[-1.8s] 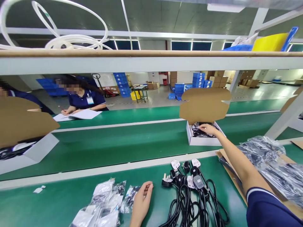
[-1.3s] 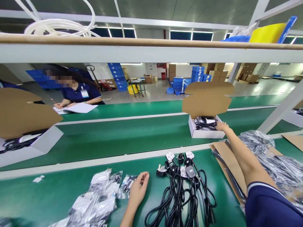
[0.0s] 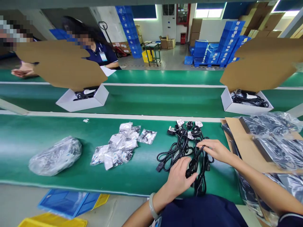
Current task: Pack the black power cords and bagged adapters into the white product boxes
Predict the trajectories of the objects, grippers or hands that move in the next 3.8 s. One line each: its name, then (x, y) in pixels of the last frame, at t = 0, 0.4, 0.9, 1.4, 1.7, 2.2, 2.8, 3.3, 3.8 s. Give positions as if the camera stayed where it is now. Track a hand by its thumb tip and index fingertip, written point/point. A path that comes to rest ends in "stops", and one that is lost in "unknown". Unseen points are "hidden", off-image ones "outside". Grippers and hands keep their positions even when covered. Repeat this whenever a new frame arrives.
black power cord: (194, 161) (192, 157) (181, 158) (123, 155) (79, 104) (87, 96) (46, 93) stops
small clear bag of parts: hidden hidden hidden (126, 127) (126, 127) (126, 127) (123, 125) (108, 85) hidden
left hand: (196, 173)/(192, 160) (189, 168)/(190, 169) (162, 157)/(162, 167) (131, 138)/(138, 140) (124, 133)/(126, 128) (143, 132)/(140, 126) (144, 132)/(144, 130) (144, 132)/(145, 130) (148, 133)/(150, 131)
right hand: (201, 146)/(196, 148) (197, 144)/(191, 143) (193, 144)/(188, 143) (165, 146)/(167, 134) (127, 104)/(127, 95) (113, 98)/(114, 96) (118, 123)/(123, 121) (113, 82)/(109, 81) (183, 98)/(182, 97)

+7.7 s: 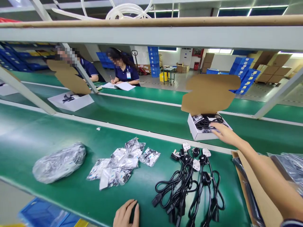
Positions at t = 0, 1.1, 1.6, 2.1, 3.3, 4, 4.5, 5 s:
black power cord: (214, 183) (216, 194) (231, 201) (209, 206) (175, 200) (137, 169) (116, 163) (120, 161)
small clear bag of parts: (150, 157) (150, 157) (150, 157) (150, 157) (150, 157) (151, 152) (152, 148) (111, 98)
left hand: (138, 206)/(137, 201) (191, 213)/(195, 216) (228, 205)/(226, 203) (213, 191)/(216, 203) (176, 193)/(179, 213) (129, 156)/(132, 167) (114, 152)/(120, 162) (116, 151)/(123, 161)
right hand: (212, 131)/(209, 126) (223, 198)/(224, 201) (234, 213)/(233, 204) (215, 226)/(210, 215) (188, 220)/(186, 198) (151, 162)/(155, 168) (145, 149)/(152, 147) (113, 100)/(116, 101)

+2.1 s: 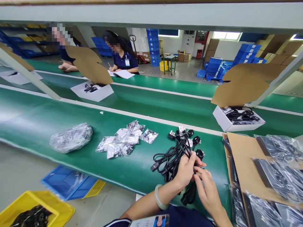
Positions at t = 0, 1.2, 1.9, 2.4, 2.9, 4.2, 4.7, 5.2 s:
black power cord: (192, 161) (166, 154) (137, 138) (120, 135) (123, 134) hidden (143, 136) (140, 134)
small clear bag of parts: (149, 136) (149, 136) (146, 131) (144, 128) (105, 81) hidden hidden hidden
left hand: (196, 152)/(199, 161) (165, 147)/(168, 163) (130, 127)/(133, 138) (117, 127)/(123, 136) (119, 127)/(125, 136) unknown
right hand: (196, 176)/(193, 169) (176, 172)/(176, 158) (148, 136)/(153, 141) (144, 127)/(151, 126) (114, 83)/(116, 84) (281, 138)/(296, 153) unknown

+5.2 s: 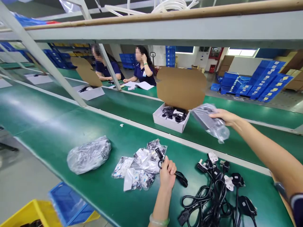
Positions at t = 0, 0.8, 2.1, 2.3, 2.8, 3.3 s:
black power cord: (170, 169) (171, 168) (171, 169) (171, 169) (186, 170) (234, 135)
bagged black adapter: hidden (187, 124) (201, 124) (208, 129) (233, 137) hidden
left hand: (167, 157)/(167, 167) (167, 155)/(168, 167) (166, 156)/(166, 167) (167, 157)/(166, 167) (194, 160)/(188, 168) (220, 159)/(216, 147)

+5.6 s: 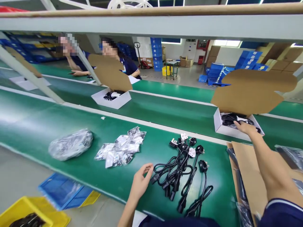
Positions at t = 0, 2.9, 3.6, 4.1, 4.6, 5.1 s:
bagged black adapter: (291, 156) (124, 97) (136, 101) hidden hidden hidden
black power cord: (201, 189) (153, 132) (153, 129) (145, 130) (134, 131) (147, 94)
left hand: (154, 168)/(154, 166) (157, 135)/(159, 137) (157, 134)/(160, 137) unknown

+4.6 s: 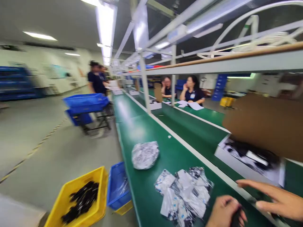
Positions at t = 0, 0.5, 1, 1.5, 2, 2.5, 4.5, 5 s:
black power cord: (238, 214) (283, 156) (274, 165) outside outside stops
small clear bag of parts: hidden (204, 176) (204, 176) (204, 176) (203, 175) outside hidden hidden
left hand: (238, 201)/(242, 209) (231, 193)/(245, 202) (233, 196)/(245, 204) (235, 198)/(244, 205) outside outside unknown
right hand: (251, 198)/(235, 178) (280, 157)/(268, 151) (268, 166)/(264, 159) (282, 185)/(270, 182) (201, 174)/(206, 178) outside unknown

